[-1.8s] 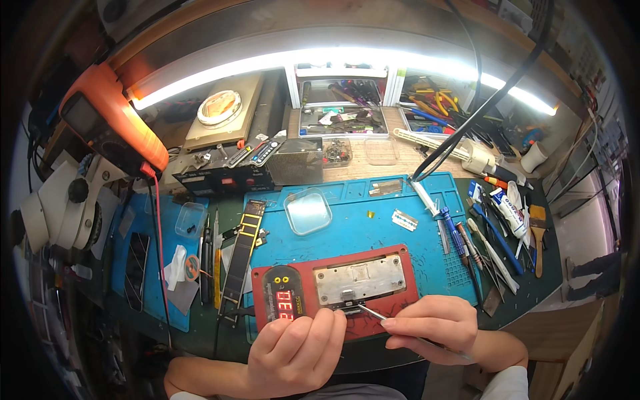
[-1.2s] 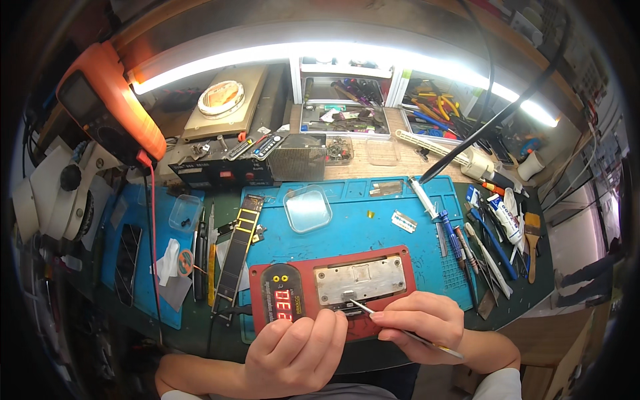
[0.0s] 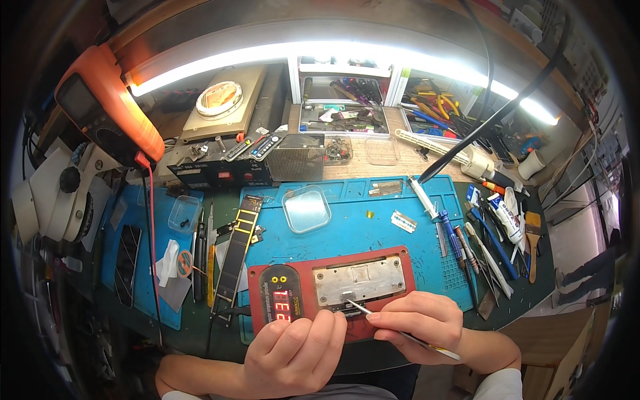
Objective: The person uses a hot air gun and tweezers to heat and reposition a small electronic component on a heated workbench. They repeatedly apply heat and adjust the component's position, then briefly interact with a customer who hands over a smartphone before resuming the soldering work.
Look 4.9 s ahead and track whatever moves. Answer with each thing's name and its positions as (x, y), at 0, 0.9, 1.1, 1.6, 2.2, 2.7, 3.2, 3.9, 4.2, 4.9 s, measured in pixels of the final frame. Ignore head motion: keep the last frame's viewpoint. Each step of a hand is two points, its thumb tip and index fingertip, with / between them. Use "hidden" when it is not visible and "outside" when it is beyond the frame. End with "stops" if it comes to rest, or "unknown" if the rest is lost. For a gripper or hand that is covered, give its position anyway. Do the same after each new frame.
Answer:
metal tweezers: (404, 332) (404, 332) (401, 333) (391, 336) (397, 336) stops
left hand: (321, 338)/(335, 317) (321, 337)/(336, 317) (317, 337)/(332, 317) (316, 329)/(334, 315) (324, 330)/(329, 331) (326, 331)/(329, 336) (323, 336)/(328, 337) (313, 338)/(331, 317) stops

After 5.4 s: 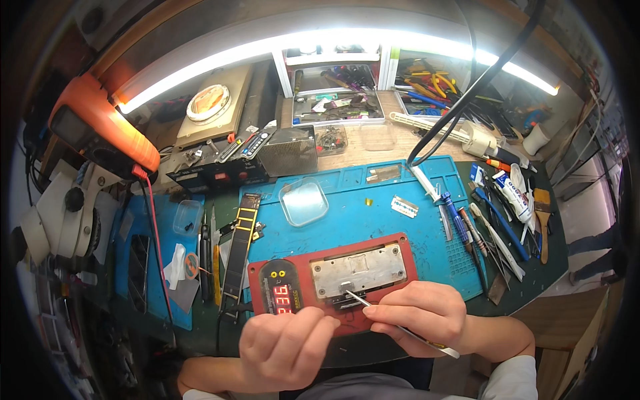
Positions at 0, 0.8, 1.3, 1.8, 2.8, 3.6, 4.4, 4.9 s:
left hand: (317, 326)/(325, 315) (323, 321)/(309, 315) (338, 314)/(321, 317) (342, 323)/(317, 321) (314, 358)/(287, 337) (304, 356)/(280, 335) outside/(297, 386) outside/(301, 389)

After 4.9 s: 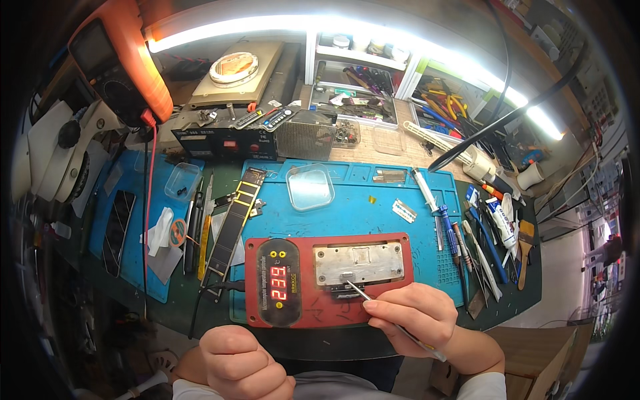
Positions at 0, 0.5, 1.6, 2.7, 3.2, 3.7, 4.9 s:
left hand: outside/(285, 380) outside/(284, 380) outside/(285, 378) outside/(287, 383) (291, 367)/(286, 377) outside/(286, 381) outside/(287, 379)

